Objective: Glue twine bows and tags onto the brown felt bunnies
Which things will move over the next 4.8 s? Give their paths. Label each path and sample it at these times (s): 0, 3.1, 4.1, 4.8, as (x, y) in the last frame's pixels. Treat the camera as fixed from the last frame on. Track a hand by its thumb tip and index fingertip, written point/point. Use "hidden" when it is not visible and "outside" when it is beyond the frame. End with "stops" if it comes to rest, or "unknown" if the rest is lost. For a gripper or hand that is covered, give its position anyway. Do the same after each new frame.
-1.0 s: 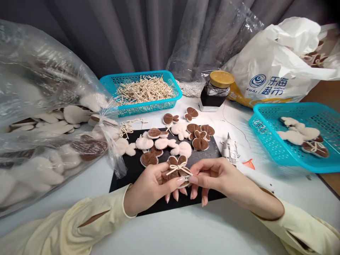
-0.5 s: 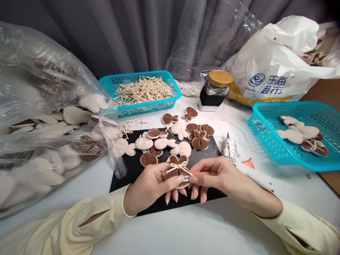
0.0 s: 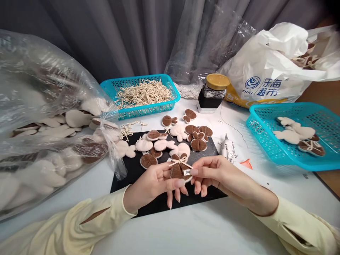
left hand: (186, 180)/(188, 175) outside/(254, 215) (327, 213)/(291, 212) outside
right hand: (191, 171)/(192, 178) outside/(296, 250) outside unknown

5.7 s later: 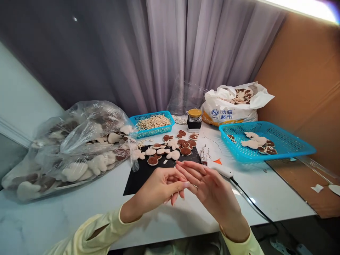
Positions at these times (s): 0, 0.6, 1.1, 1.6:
left hand: (193, 183)/(190, 193) (181, 196)/(171, 212) (145, 200)/(160, 199) (146, 163)/(149, 163)
right hand: (202, 165)/(187, 162) (167, 202)/(161, 192) unknown

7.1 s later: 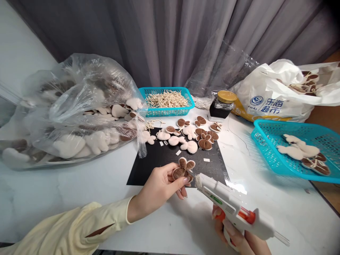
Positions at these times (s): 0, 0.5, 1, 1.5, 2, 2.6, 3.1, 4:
brown felt bunny: (183, 172) (183, 172) (170, 160) (169, 161) (166, 161) (179, 157) (189, 158) (188, 156)
white hot glue gun: hidden hidden (266, 196) (233, 175) (237, 177) stops
left hand: (191, 178)/(189, 177) (191, 178)/(190, 181) (175, 164)/(176, 167) (173, 163)/(175, 166) (170, 163)/(171, 167) (186, 159)/(188, 161) (195, 161)/(196, 164) (191, 154)/(193, 164)

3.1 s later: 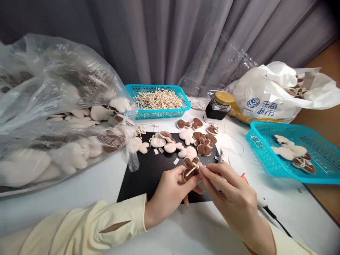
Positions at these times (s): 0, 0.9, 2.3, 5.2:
left hand: (200, 175)/(200, 177) (196, 167)/(199, 179) (196, 168)/(200, 169) (200, 174)/(201, 173)
right hand: (205, 177)/(199, 172) (202, 181)/(194, 169) (208, 172)/(206, 163) unknown

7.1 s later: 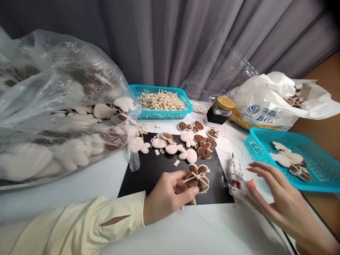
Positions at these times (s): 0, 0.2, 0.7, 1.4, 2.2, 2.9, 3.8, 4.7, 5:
brown felt bunny: (198, 178) (203, 197) (203, 193) (189, 165) (189, 164) (190, 164) (192, 166) (192, 164) (194, 168)
cream twine bow: (197, 176) (204, 199) (204, 194) (189, 163) (188, 161) (190, 161) (191, 163) (191, 160) (194, 165)
small white tag: (208, 171) (208, 171) (208, 171) (207, 175) (208, 174) (208, 173) (201, 176) (204, 172) (204, 176)
left hand: (201, 193)/(205, 189) (200, 209)/(205, 204) (199, 206)/(204, 202) (194, 171)/(198, 171) (194, 169)/(197, 166) (196, 170)/(200, 166) (196, 173)/(204, 168) (196, 169)/(202, 169) (199, 174)/(202, 171)
right hand: (249, 185)/(244, 171) (217, 171)/(211, 168) (204, 160)/(201, 157) (217, 173)/(210, 176) (210, 175)/(207, 181) (211, 173)/(205, 171) (204, 175)/(201, 176) (209, 172)/(209, 179) (209, 179)/(211, 183)

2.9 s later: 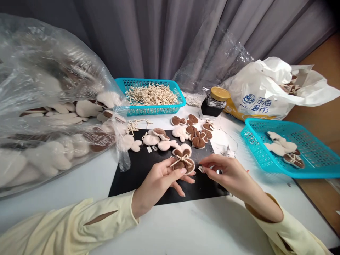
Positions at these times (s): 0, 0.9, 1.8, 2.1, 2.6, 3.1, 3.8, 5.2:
brown felt bunny: (183, 161) (185, 164) (185, 161) (187, 165) (187, 166) (185, 169) (185, 170) (188, 169)
cream twine bow: (183, 159) (184, 161) (184, 158) (187, 162) (188, 163) (185, 167) (185, 168) (187, 166)
small white tag: (202, 169) (195, 173) (198, 168) (197, 173) (194, 172) (193, 174) stops
left hand: (189, 168)/(193, 163) (189, 171)/(197, 165) (188, 167)/(195, 165) (192, 171)/(195, 168) (193, 173)/(196, 168) (194, 175)/(194, 173) (194, 175)/(194, 175) (194, 175)/(196, 177)
right hand: (205, 169)/(199, 167) (197, 172)/(195, 173) (202, 169)/(203, 175) (202, 176)/(205, 180) (199, 174)/(200, 178) (198, 175)/(200, 181) (200, 173)/(199, 177) (196, 175)/(200, 182)

